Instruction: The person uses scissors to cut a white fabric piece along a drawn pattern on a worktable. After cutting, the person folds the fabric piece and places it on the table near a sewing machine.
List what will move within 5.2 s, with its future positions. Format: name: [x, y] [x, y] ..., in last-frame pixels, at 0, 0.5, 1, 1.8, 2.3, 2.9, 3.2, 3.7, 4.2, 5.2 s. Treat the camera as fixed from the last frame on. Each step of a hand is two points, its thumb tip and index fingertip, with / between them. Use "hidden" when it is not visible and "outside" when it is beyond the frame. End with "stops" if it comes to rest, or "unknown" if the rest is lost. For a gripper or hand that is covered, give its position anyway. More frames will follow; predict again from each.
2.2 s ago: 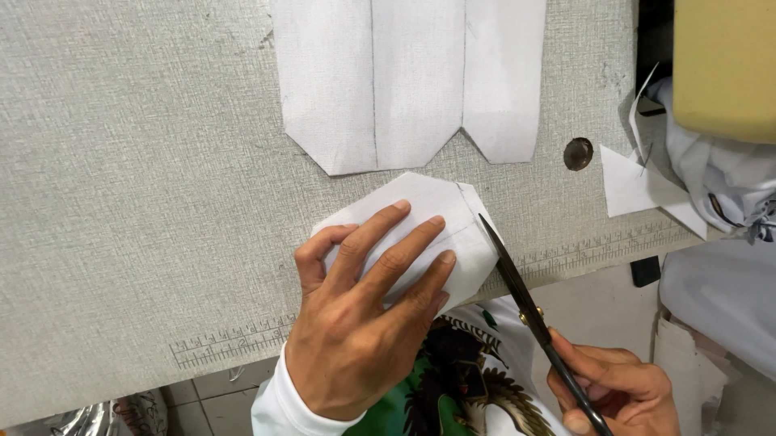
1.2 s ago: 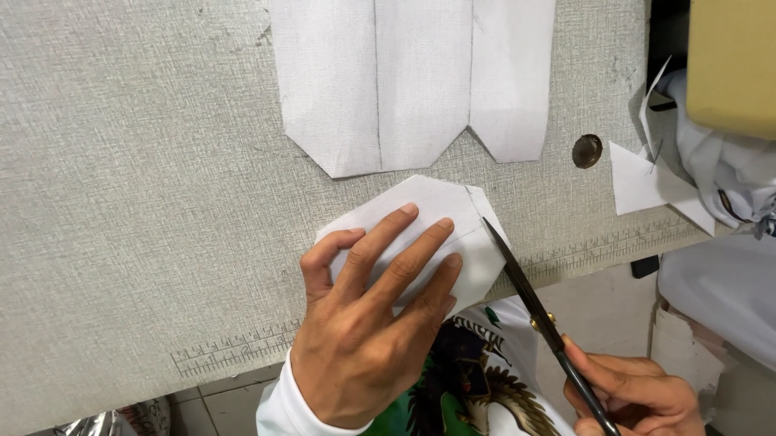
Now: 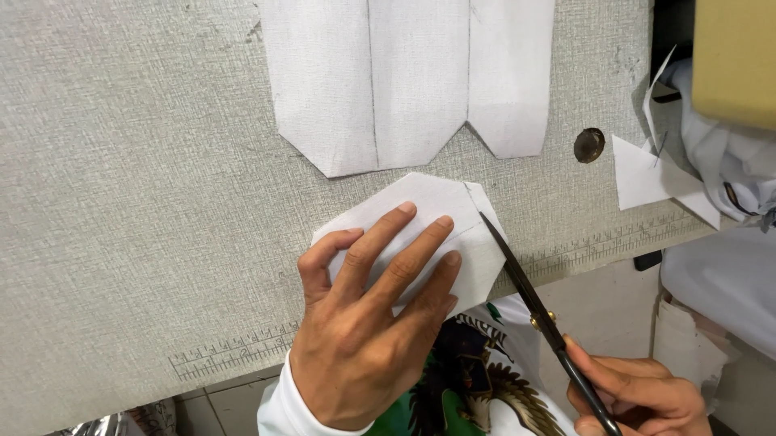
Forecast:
black tailor scissors: [547, 325] [540, 315] [537, 315] [530, 307] [528, 301] [598, 291] [693, 260] [658, 91] [605, 82] hidden
small white fabric piece: [412, 242] [414, 241] [415, 238] [417, 236] [416, 238] [433, 258] [428, 272] [419, 257] [451, 422] hidden
left hand: [450, 283]/[453, 268] [453, 284]/[454, 271] [455, 281]/[455, 267] [459, 280]/[456, 264] [457, 284]/[458, 265] [476, 303]/[465, 282] [486, 347]/[461, 265] [440, 266]/[398, 192] unknown
right hand: [611, 404]/[578, 342] [565, 409]/[569, 322] [571, 404]/[569, 326] [552, 400]/[560, 314] [548, 391]/[554, 307] [589, 380]/[611, 299] [611, 317]/[668, 259] [583, 167]/[617, 93] [569, 164]/[577, 88] unknown

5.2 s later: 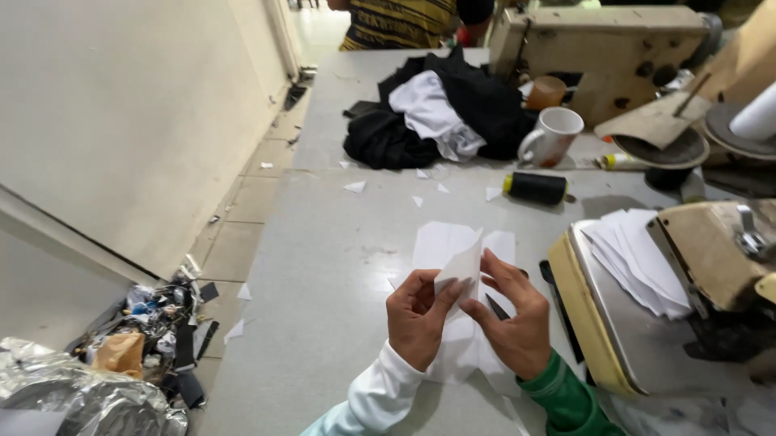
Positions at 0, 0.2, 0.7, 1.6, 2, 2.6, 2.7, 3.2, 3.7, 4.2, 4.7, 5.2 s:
black tailor scissors: [501, 312] [501, 312] [501, 312] [501, 312] [501, 312] [501, 312] [501, 312] [501, 312] [501, 312] [501, 312] [541, 362] [546, 374]
small white fabric piece: [461, 269] [475, 275] [457, 282] [478, 262] [469, 254] [462, 240] [463, 242] [473, 252] [461, 262] [462, 266] [464, 270] [469, 279]
left hand: [457, 285]/[453, 284] [464, 296]/[470, 291] [432, 272]/[435, 279] [460, 293]/[451, 273] [432, 275]/[420, 238] [424, 272]/[408, 227] [429, 277]/[412, 227] [443, 294]/[421, 233] [447, 285]/[439, 258] [455, 289]/[443, 258] [454, 295]/[443, 267] [461, 304]/[447, 266]
right hand: [462, 302]/[487, 251] [467, 305]/[482, 264] [478, 307]/[485, 254] [492, 278]/[497, 284] [498, 279]/[512, 253] [489, 291]/[512, 239] [493, 288]/[511, 241] [499, 283]/[510, 251] [494, 284]/[495, 268] [500, 277]/[502, 276] [552, 419]/[550, 382] [557, 434]/[557, 360]

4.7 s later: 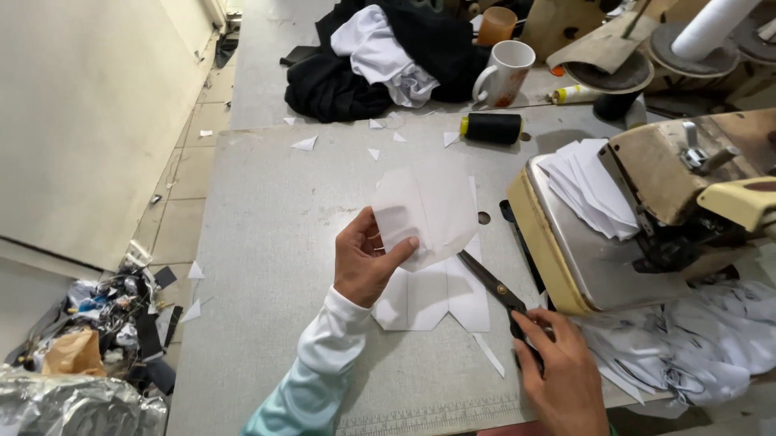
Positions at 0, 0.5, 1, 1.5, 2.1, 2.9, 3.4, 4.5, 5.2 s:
black tailor scissors: [506, 294] [508, 301] [525, 383] [511, 376] [536, 332] [509, 367] stops
small white fabric piece: [424, 214] [431, 223] [445, 227] [453, 237] [422, 219] [460, 244] [464, 248] stops
left hand: [417, 241]/[403, 215] [424, 249]/[407, 213] [436, 254]/[418, 219] [445, 262]/[421, 226] [419, 243]/[394, 214] [456, 274]/[446, 246] [464, 283]/[452, 246] [470, 290]/[456, 250] [468, 287]/[454, 247]
right hand: [518, 344]/[515, 311] [524, 356]/[520, 290] outside/[544, 408] outside/[523, 384] [544, 398]/[562, 335] outside/[522, 375] outside/[521, 373] outside/[522, 375] outside/[523, 375]

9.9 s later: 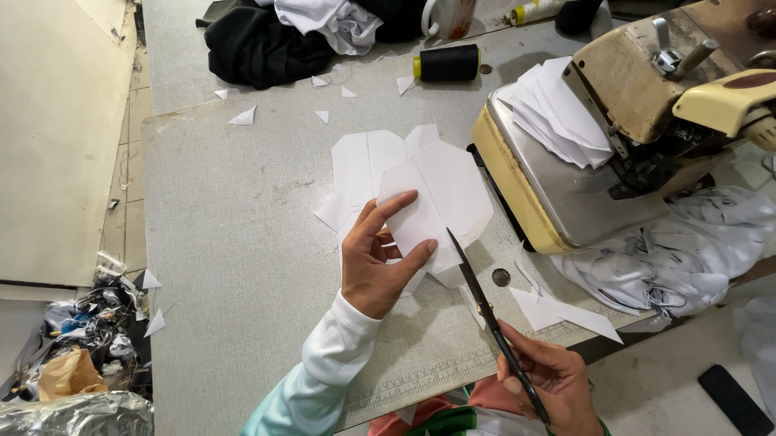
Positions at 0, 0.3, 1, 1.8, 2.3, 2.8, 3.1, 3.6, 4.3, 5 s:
black tailor scissors: [487, 312] [487, 313] [490, 307] [492, 307] [492, 308] [493, 299] [491, 300] [489, 298] [489, 294] [493, 292]
small white fabric piece: [435, 205] [435, 205] [444, 207] [447, 209] [448, 209] [455, 213] [455, 214] [450, 212] [453, 216] [459, 221]
left hand: [436, 245]/[414, 195] [436, 245]/[414, 196] [442, 247]/[421, 195] [444, 250]/[424, 198] [445, 251]/[425, 198] [453, 256]/[435, 203] [452, 256]/[433, 202] [452, 255]/[434, 203] [455, 259]/[438, 205] [459, 262]/[443, 208]
right hand: [504, 381]/[504, 322] [504, 383]/[505, 324] [507, 381]/[505, 322] [505, 378]/[511, 321] [505, 377]/[512, 322] [507, 374]/[513, 317] [501, 374]/[510, 318] [500, 372]/[509, 315] [495, 368]/[506, 309] [503, 362]/[509, 303]

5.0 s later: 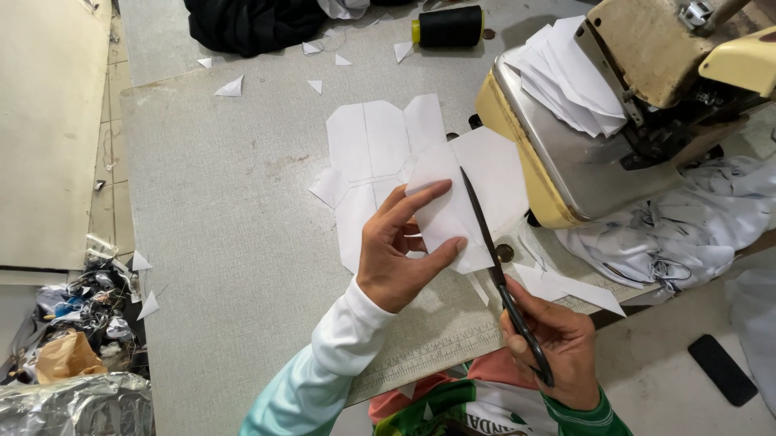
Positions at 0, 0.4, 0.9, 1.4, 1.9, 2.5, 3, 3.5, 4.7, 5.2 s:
black tailor scissors: [497, 271] [498, 271] [499, 271] [500, 269] [502, 264] [503, 254] [519, 256] [434, 236] [434, 245] [434, 245]
small white fabric piece: [464, 197] [466, 200] [465, 200] [462, 202] [464, 204] [467, 211] [375, 184] [350, 190] [361, 180] [374, 160]
white fabric half piece: hidden hidden hidden hidden hidden hidden [485, 209] [485, 209] [387, 148] [389, 156]
left hand: [464, 241]/[447, 184] [465, 243]/[449, 186] [468, 245]/[451, 186] [470, 248]/[453, 187] [473, 250]/[457, 190] [475, 255]/[461, 194] [399, 194]/[386, 172] [362, 185]/[318, 145] [385, 184]/[339, 148] [381, 175]/[367, 161]
right hand: [508, 342]/[514, 282] [508, 340]/[517, 284] [499, 339]/[512, 280] [507, 330]/[515, 277] [507, 334]/[513, 269] [505, 324]/[518, 264] [526, 328]/[539, 267] [452, 289]/[443, 246] [408, 137]/[403, 119] [395, 176]/[391, 142]

